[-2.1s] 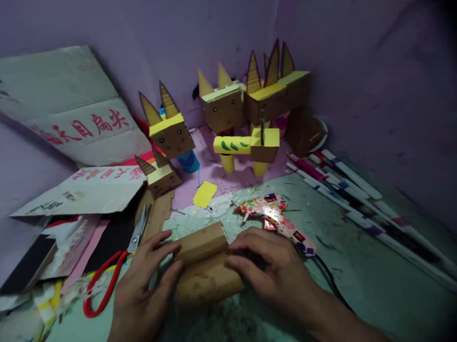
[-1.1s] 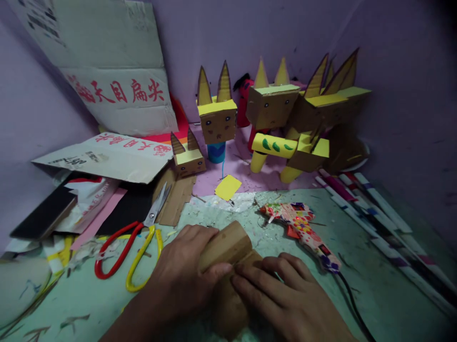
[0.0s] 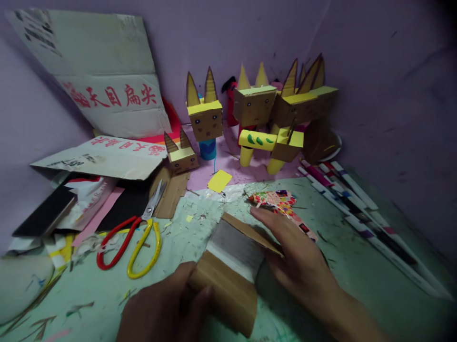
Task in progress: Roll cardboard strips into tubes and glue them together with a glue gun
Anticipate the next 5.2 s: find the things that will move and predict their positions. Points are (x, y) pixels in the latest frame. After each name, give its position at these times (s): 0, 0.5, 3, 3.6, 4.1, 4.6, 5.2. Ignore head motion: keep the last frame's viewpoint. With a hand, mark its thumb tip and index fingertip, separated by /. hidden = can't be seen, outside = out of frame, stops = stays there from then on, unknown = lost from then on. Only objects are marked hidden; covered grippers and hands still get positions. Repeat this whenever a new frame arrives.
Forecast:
curled brown cardboard strip: (232, 268) (226, 266) (227, 257) (221, 260) (217, 265) (212, 270) (228, 272)
left hand: (205, 281)/(202, 269) (186, 262)/(189, 272) (196, 267)/(199, 283) (187, 280)/(202, 285) (176, 252)/(186, 254) (191, 265)/(187, 273) (194, 267)/(200, 272)
right hand: (270, 244)/(252, 216) (260, 312)/(238, 291) unknown

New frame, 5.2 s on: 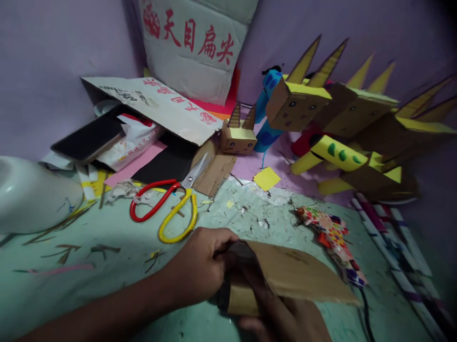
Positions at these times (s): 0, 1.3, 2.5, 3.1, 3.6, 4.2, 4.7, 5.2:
curled brown cardboard strip: (275, 277) (275, 271) (279, 268) (277, 270) (280, 272) (277, 271) (256, 249) (264, 252)
left hand: (243, 259)/(246, 265) (255, 270)/(248, 226) unknown
right hand: (244, 320)/(241, 278) outside/(300, 238) (282, 297)/(285, 250) (280, 286)/(282, 252) (280, 287)/(280, 251) (282, 280)/(278, 253) outside/(289, 234) (298, 291)/(295, 266)

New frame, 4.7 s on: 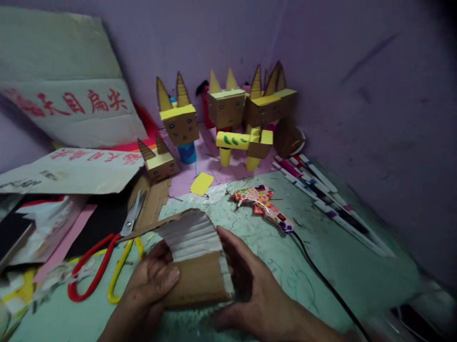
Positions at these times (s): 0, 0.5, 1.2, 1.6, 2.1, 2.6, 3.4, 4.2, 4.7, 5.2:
curled brown cardboard strip: (191, 259) (198, 259) (214, 275) (203, 275) (222, 261) (185, 324) (202, 268) (211, 263) (214, 267) (212, 267)
left hand: (184, 266)/(180, 235) (188, 269)/(174, 239) (190, 268)/(192, 253) (179, 265)/(186, 254) (197, 293)/(190, 244) (144, 331)/(192, 241) (175, 332)/(176, 293) (165, 329)/(190, 292) (164, 320)/(184, 290) (169, 314)/(181, 288)
right hand: outside/(214, 230) (229, 276)/(225, 254) (240, 268)/(228, 273) (239, 262)/(231, 251) (224, 275)/(230, 238) (241, 253)/(220, 222) (236, 280)/(226, 276) (249, 272)/(227, 262) (247, 267)/(230, 262) (242, 257)/(226, 254)

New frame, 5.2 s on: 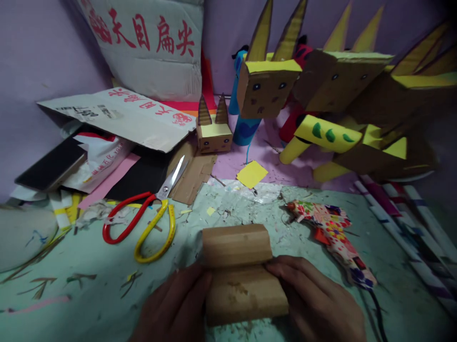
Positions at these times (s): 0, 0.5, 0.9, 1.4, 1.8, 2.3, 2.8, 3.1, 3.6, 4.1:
curled brown cardboard strip: (241, 272) (242, 277) (242, 277) (241, 292) (241, 292) (239, 288) (249, 256) (265, 257) (255, 277) (250, 276)
left hand: (187, 298)/(203, 277) (190, 294)/(201, 276) (194, 286)/(203, 281) (178, 277)/(189, 281) (191, 263)/(195, 247) (236, 265)/(237, 225) (244, 262)/(230, 211) (248, 252)/(240, 208) (250, 246)/(244, 218) (244, 245)/(249, 227)
right hand: (286, 282)/(266, 269) (285, 284)/(265, 269) (282, 276)/(265, 269) (293, 280)/(283, 286) (349, 338)/(330, 314) outside/(289, 324) outside/(289, 240) unknown

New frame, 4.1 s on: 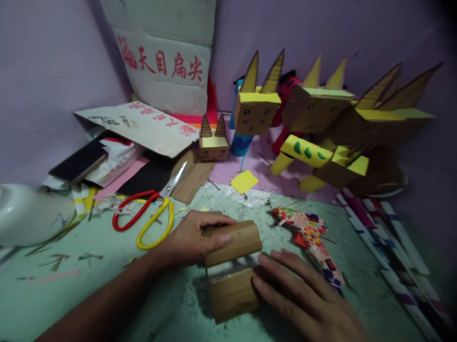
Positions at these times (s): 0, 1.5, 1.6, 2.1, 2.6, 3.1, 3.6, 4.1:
curled brown cardboard strip: (233, 269) (245, 270) (243, 268) (228, 260) (210, 253) (224, 256) (220, 247) (239, 237)
left hand: (229, 238)/(236, 225) (266, 323)/(248, 240) (255, 302)/(245, 240) (236, 283)/(237, 235) (207, 262)/(220, 226) (226, 268)/(242, 228) (230, 265)/(236, 230) (234, 274)/(241, 237)
right hand: (284, 301)/(251, 281) (277, 276)/(260, 277) (277, 273)/(261, 278) (327, 264)/(314, 265) (351, 255)/(345, 259) (341, 258)/(335, 261) (323, 288)/(300, 271) outside/(231, 255)

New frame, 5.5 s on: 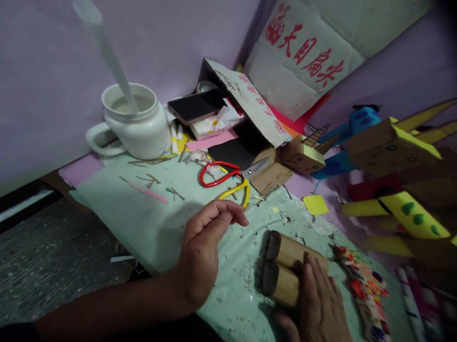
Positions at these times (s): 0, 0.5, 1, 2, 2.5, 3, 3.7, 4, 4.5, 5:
curled brown cardboard strip: (289, 269) (291, 269) (297, 271) (303, 271) (294, 267) (285, 263) (302, 278) stops
left hand: (228, 210)/(243, 214) (265, 246)/(270, 260) (284, 230)/(270, 246) (284, 270)/(321, 250) unknown
right hand: (277, 303)/(303, 269) (276, 306)/(305, 267) (279, 309)/(315, 266) outside outside outside (437, 341)/outside outside (368, 336)/(395, 310) (316, 322)/(338, 303)

